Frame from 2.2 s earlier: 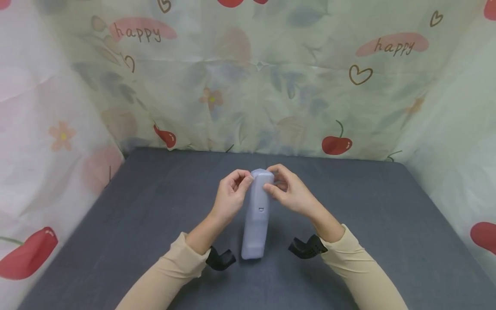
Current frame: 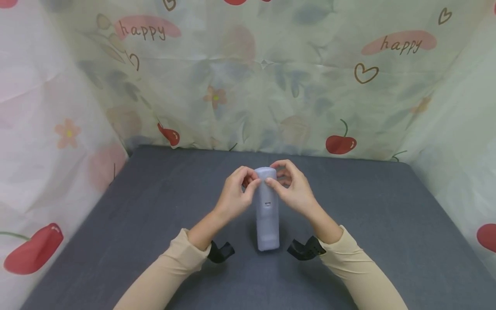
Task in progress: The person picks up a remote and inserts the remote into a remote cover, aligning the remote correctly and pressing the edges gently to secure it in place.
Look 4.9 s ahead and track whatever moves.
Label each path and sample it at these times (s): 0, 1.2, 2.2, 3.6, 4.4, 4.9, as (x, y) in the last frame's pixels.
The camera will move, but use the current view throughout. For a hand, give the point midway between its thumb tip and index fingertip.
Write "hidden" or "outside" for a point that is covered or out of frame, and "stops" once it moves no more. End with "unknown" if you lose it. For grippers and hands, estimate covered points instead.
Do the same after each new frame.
white remote control in a clear cover: (267, 209) (263, 207) (268, 210) (269, 186) (268, 185) (268, 189)
right hand: (268, 173) (270, 171) (269, 175) (276, 180) (275, 182) (275, 184)

